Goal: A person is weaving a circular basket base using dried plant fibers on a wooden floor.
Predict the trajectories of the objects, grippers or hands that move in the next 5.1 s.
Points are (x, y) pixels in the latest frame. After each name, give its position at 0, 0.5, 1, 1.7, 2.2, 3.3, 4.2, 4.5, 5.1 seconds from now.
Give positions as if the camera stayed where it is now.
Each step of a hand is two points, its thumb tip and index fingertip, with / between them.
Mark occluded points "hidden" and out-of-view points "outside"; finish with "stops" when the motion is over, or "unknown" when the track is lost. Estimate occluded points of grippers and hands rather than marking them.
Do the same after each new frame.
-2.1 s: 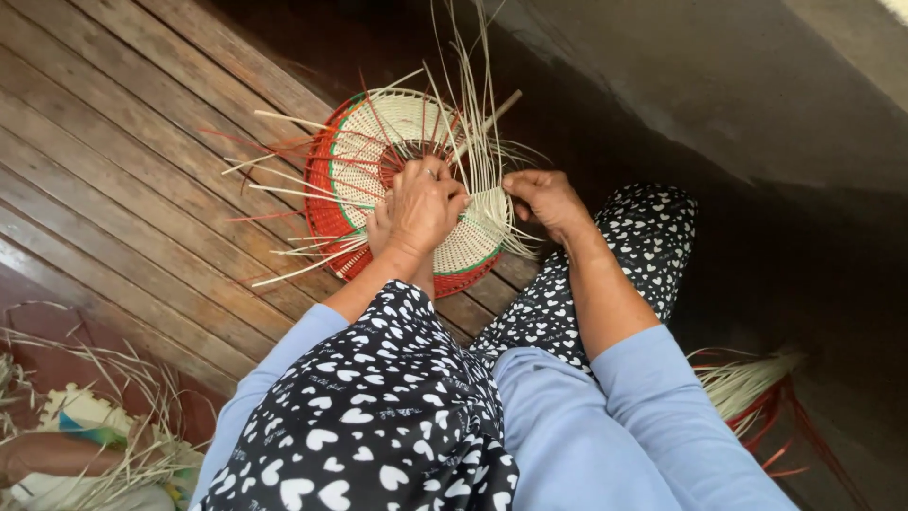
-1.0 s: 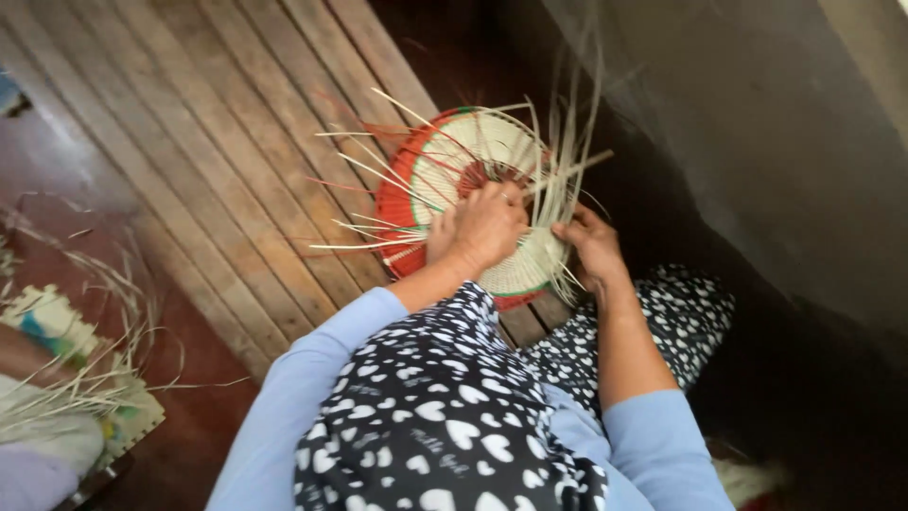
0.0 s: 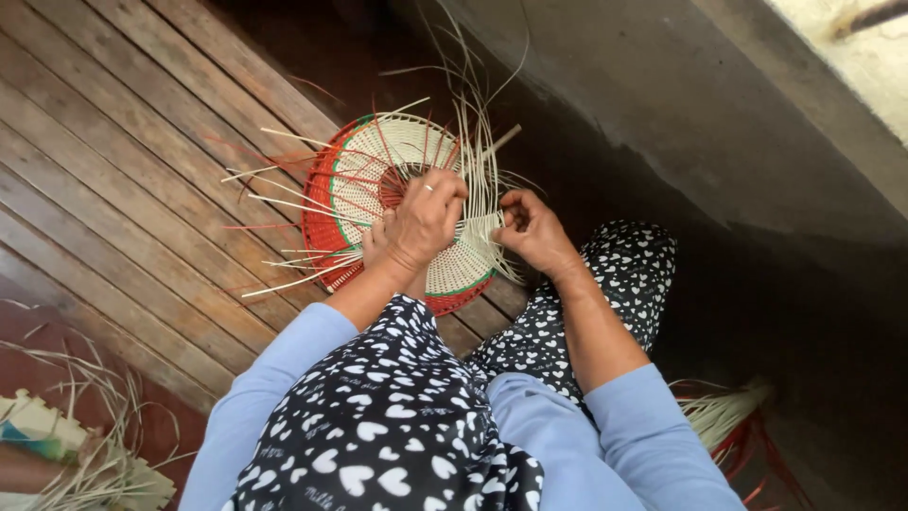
round red and cream woven basket: (402, 212) (406, 214) (408, 219) (408, 213) (420, 216) (415, 213) (429, 217) stops
bunch of pale weaving strands: (480, 168) (474, 141) (474, 134) (472, 131) (473, 141) (477, 126) (486, 133) stops
left hand: (462, 196)/(466, 194) (501, 217)/(506, 193) (522, 197)/(511, 188) (525, 200)/(499, 193) (513, 211)/(493, 207) (532, 198)/(504, 191) (554, 203)/(535, 204) (539, 194)/(508, 190) (540, 190)/(533, 195)
right hand: (496, 236)/(501, 204) (578, 147)/(577, 123) (505, 201)/(504, 201) (509, 209)/(505, 213) (510, 212)/(502, 206) (515, 212)/(507, 212) (517, 207)/(510, 213) (521, 208)/(516, 207) (509, 213)/(510, 200)

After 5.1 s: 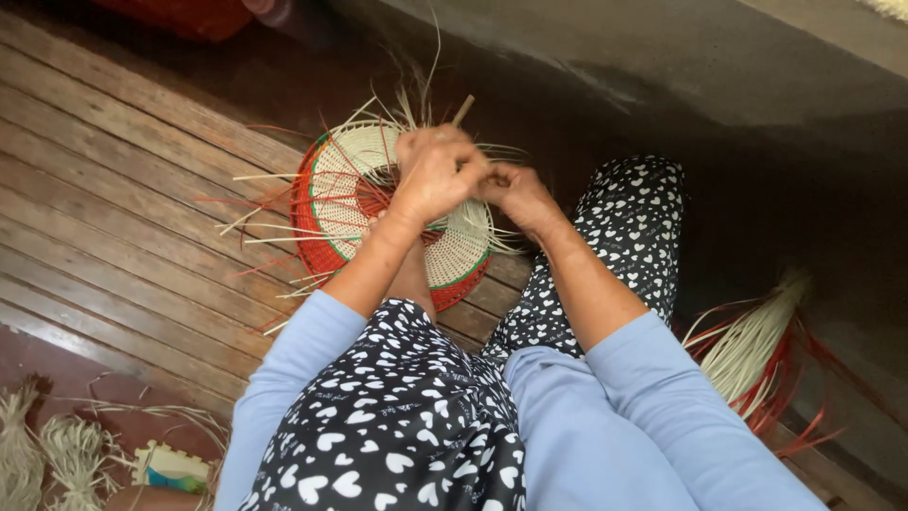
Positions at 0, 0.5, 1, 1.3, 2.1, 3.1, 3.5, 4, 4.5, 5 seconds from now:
round red and cream woven basket: (392, 214) (394, 218) (391, 219) (387, 219) (383, 217) (385, 217) (381, 217) (374, 220) (377, 218) (385, 220)
bunch of pale weaving strands: (420, 116) (421, 120) (419, 125) (440, 171) (433, 156) (439, 156) (439, 152) (435, 151) (440, 149) (446, 158)
left hand: (489, 165)/(485, 171) (499, 178)/(475, 177) (474, 182)/(455, 184) (438, 161)/(443, 164) (432, 209)/(430, 210) (430, 214)/(434, 217) (430, 203)/(434, 210) (430, 164)/(427, 166) (438, 176)/(433, 171) (437, 207)/(426, 205)
right hand: (475, 193)/(474, 179) (490, 173)/(488, 184) (476, 183)/(470, 184) (476, 186)/(470, 185) (467, 193)/(465, 190) (446, 211)/(442, 182) (444, 209)/(446, 182) (453, 204)/(443, 171) (451, 202)/(442, 172) (449, 208)/(451, 192)

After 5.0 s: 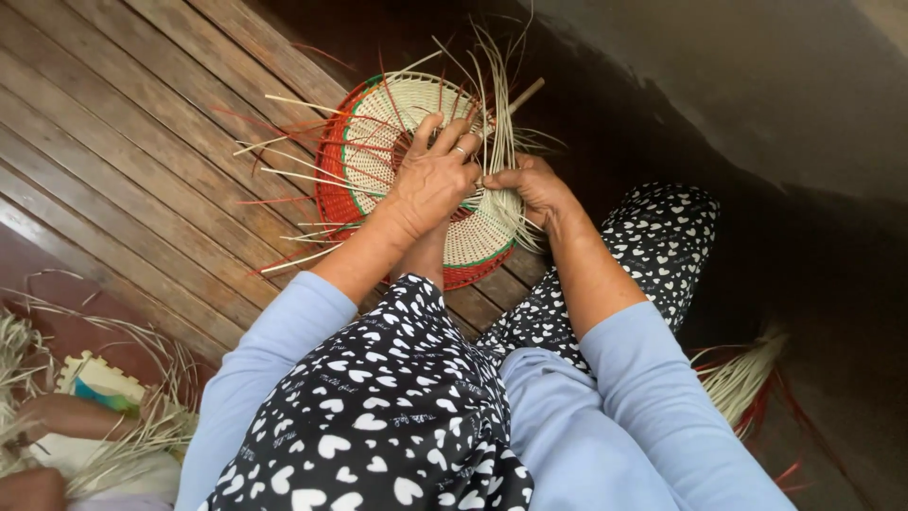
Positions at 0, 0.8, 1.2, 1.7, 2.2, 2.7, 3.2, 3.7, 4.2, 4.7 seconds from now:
bunch of pale weaving strands: (499, 131) (493, 134) (495, 132) (491, 129) (492, 126) (501, 107) (505, 117) (506, 100) (509, 118) (506, 112)
left hand: (478, 179)/(467, 174) (469, 210)/(455, 207) (338, 137)/(350, 153) (371, 184)/(375, 195) (477, 169)/(473, 148) (482, 165)/(473, 161) (481, 169)/(474, 162) (486, 173)/(480, 161) (494, 170)/(485, 155) (490, 176)/(489, 158)
right hand: (487, 183)/(491, 167) (511, 170)/(517, 159) (516, 165)/(511, 166) (514, 165)/(508, 166) (506, 229)/(505, 157) (513, 186)/(503, 166) (481, 190)/(490, 176) (487, 158)/(494, 151) (492, 188)/(498, 182) (503, 182)/(512, 174)

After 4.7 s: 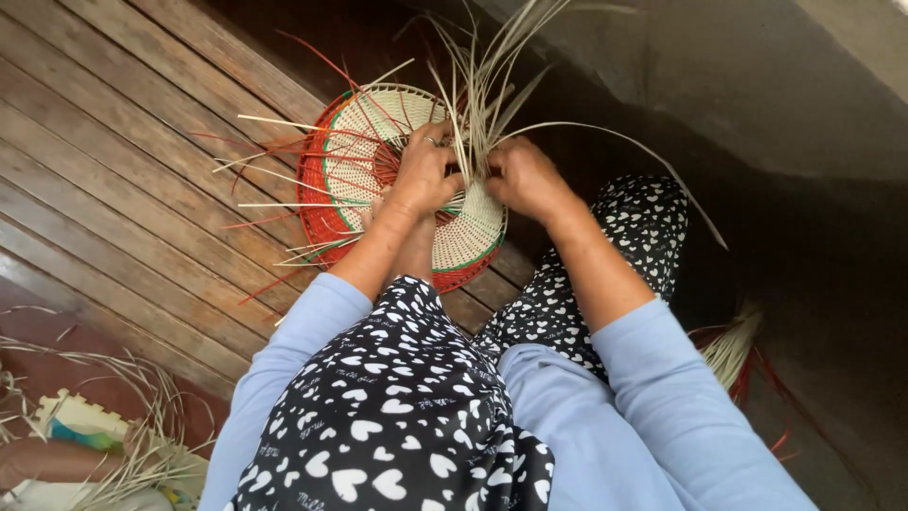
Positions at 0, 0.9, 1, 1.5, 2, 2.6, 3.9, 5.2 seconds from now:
left hand: (470, 180)/(467, 163) (474, 182)/(469, 171) (475, 182)/(470, 173) (474, 183)/(469, 173) (471, 173)/(465, 169) (474, 176)/(468, 171) (488, 177)/(480, 148) (495, 173)/(481, 162)
right hand: (483, 184)/(491, 176) (475, 159)/(486, 153) (477, 169)/(487, 162) (475, 157)/(486, 157) (479, 187)/(494, 191) (481, 175)/(494, 176) (488, 179)/(493, 177) (488, 169)/(498, 169)

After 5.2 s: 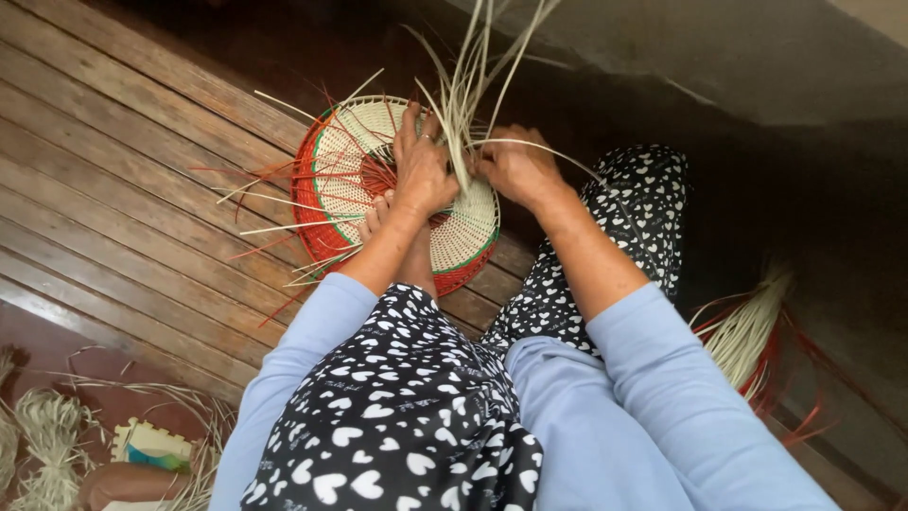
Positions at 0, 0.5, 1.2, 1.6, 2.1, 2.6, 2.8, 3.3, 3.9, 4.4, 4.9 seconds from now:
left hand: (480, 168)/(466, 159) (478, 165)/(464, 158) (471, 165)/(462, 158) (466, 168)/(460, 160) (462, 168)/(452, 159) (461, 179)/(453, 163) (455, 165)/(451, 160) (449, 170)/(449, 160) (465, 161)/(455, 156) (456, 166)/(455, 158) (458, 162)/(453, 160)
right hand: (473, 165)/(484, 163) (476, 164)/(480, 166) (483, 167)/(483, 167) (477, 183)/(480, 180) (478, 163)/(484, 162) (483, 162)/(480, 156) (478, 154)/(481, 152) (479, 169)/(481, 166) (477, 181)/(471, 175) (480, 142)/(469, 133) (482, 150)/(470, 143)

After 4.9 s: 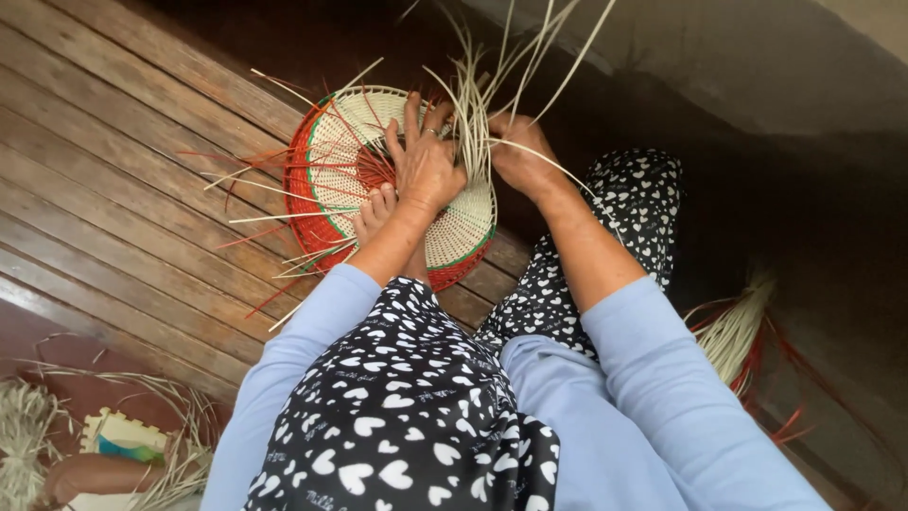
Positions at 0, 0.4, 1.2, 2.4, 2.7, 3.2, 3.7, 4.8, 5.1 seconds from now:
bunch of pale weaving strands: (474, 116) (481, 115) (448, 117) (456, 95) (456, 96) (458, 80) (440, 93) (444, 77) (442, 94)
left hand: (464, 158)/(458, 155) (461, 157)/(468, 131) (380, 11)/outside (499, 187)/(495, 126) (508, 178)/(493, 150) (513, 138)/(499, 134) (493, 162)/(477, 164) (512, 125)/(491, 133) (495, 154)/(477, 152)
right hand: (489, 147)/(478, 139) (467, 214)/(470, 153) (536, 155)/(538, 152) (495, 152)/(491, 150) (494, 160)/(492, 163) (500, 162)/(490, 164) (495, 157)/(487, 155) (504, 156)/(496, 159) (497, 159)/(487, 156)

